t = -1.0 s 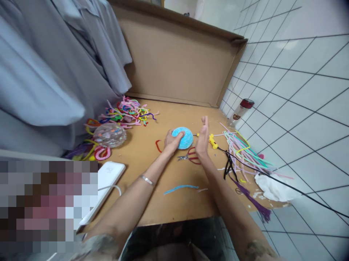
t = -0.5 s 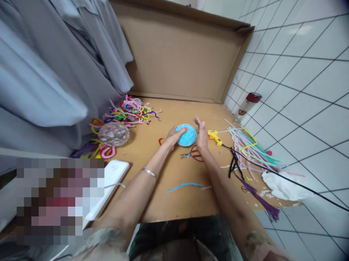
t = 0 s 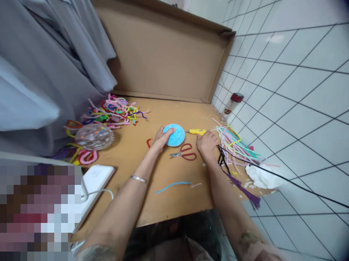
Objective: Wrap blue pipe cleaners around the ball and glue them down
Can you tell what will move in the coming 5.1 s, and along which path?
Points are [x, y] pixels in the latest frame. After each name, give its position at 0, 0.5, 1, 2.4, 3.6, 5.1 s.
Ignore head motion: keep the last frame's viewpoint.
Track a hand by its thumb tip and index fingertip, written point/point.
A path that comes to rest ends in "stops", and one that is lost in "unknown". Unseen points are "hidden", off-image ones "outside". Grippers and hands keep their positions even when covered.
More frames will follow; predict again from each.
yellow hot glue gun: [200, 132] [199, 127] [205, 131] [205, 134] [204, 133] [208, 134]
red-handled scissors: [184, 153] [184, 153] [184, 153] [193, 140] [194, 144] [193, 143]
right hand: [200, 134]/[207, 132] [207, 135]/[206, 130] [213, 138]/[212, 136] [195, 138]/[197, 140] [207, 138]/[210, 138] [195, 143]/[198, 144]

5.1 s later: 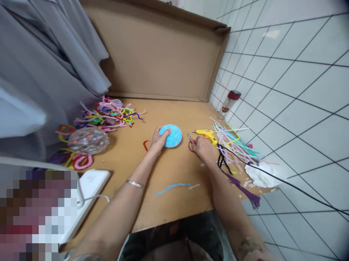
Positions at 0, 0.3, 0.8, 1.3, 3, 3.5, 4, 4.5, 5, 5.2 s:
right hand: [193, 143]/[197, 143] [195, 138]/[197, 136] [169, 123]/[167, 127] [172, 127]/[172, 124] [174, 126]/[175, 119] [172, 127]/[173, 124] unknown

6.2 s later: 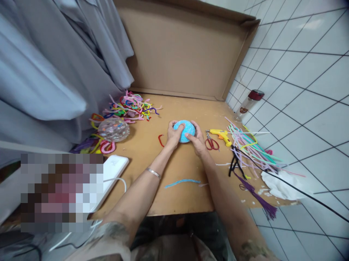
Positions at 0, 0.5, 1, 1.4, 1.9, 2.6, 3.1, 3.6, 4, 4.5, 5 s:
ball wrapped in blue pipe cleaners: [184, 131] [184, 131] [184, 131] [184, 131] [185, 132] [186, 134] [189, 136] stops
left hand: [182, 125]/[178, 124] [181, 124]/[178, 123] [182, 124]/[177, 124] [182, 124]/[177, 124] [183, 125]/[179, 124] [188, 129]/[183, 125] [192, 134]/[189, 126] [192, 132]/[189, 125] [188, 132]/[189, 125] [188, 137]/[190, 125] [189, 136]/[189, 125]
right hand: [186, 134]/[191, 121] [185, 136]/[190, 121] [185, 136]/[189, 121] [188, 134]/[188, 121] [187, 134]/[189, 122] [191, 129]/[191, 123] [193, 129]/[191, 124] [193, 128]/[192, 125] [194, 131]/[191, 125] [193, 136]/[190, 124] [194, 135]/[191, 124]

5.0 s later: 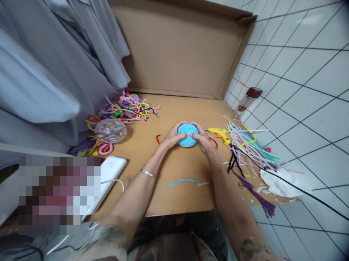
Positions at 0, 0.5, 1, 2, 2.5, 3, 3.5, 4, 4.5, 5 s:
yellow hot glue gun: [219, 133] [219, 133] [219, 133] [218, 131] [222, 123] [208, 121] [204, 121] stops
left hand: [187, 135]/[187, 124] [186, 133]/[187, 123] [186, 131]/[185, 122] [182, 129]/[189, 124] [185, 134]/[190, 124] [189, 137]/[190, 124] stops
right hand: [191, 134]/[188, 123] [191, 134]/[188, 123] [191, 133]/[190, 121] [216, 132]/[226, 133] [220, 128]/[226, 126] [210, 127]/[216, 119] [208, 127]/[214, 120] [208, 127]/[212, 121] stops

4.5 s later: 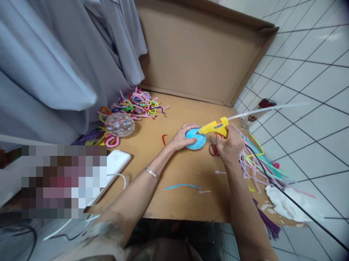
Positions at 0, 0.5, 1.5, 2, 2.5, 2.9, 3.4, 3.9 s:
yellow hot glue gun: [215, 128] [217, 127] [225, 138] [224, 140] stops
red-handled scissors: [213, 148] [213, 148] [213, 148] [213, 148] [210, 147] [212, 143] [211, 134] [202, 145]
left hand: [196, 141]/[199, 129] [196, 141]/[199, 128] [192, 135]/[198, 128] [191, 135]/[198, 128] [192, 135]/[198, 127] [192, 134]/[198, 128] stops
right hand: [218, 135]/[222, 128] [217, 135]/[223, 130] [227, 140]/[231, 140] [222, 144]/[226, 139] [216, 144]/[220, 143] [211, 146]/[212, 146] [211, 141]/[209, 130] [201, 150]/[204, 140]

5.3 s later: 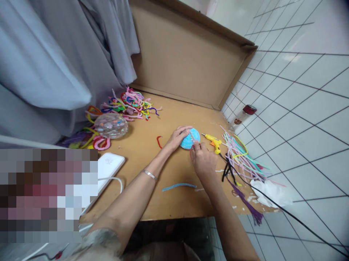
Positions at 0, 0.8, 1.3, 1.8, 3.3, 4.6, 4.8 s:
red-handled scissors: [195, 144] [196, 144] [196, 145] [201, 149] hidden hidden hidden
right hand: [194, 148]/[195, 143] [196, 150]/[194, 143] [195, 150]/[193, 143] [202, 145]/[198, 151] unknown

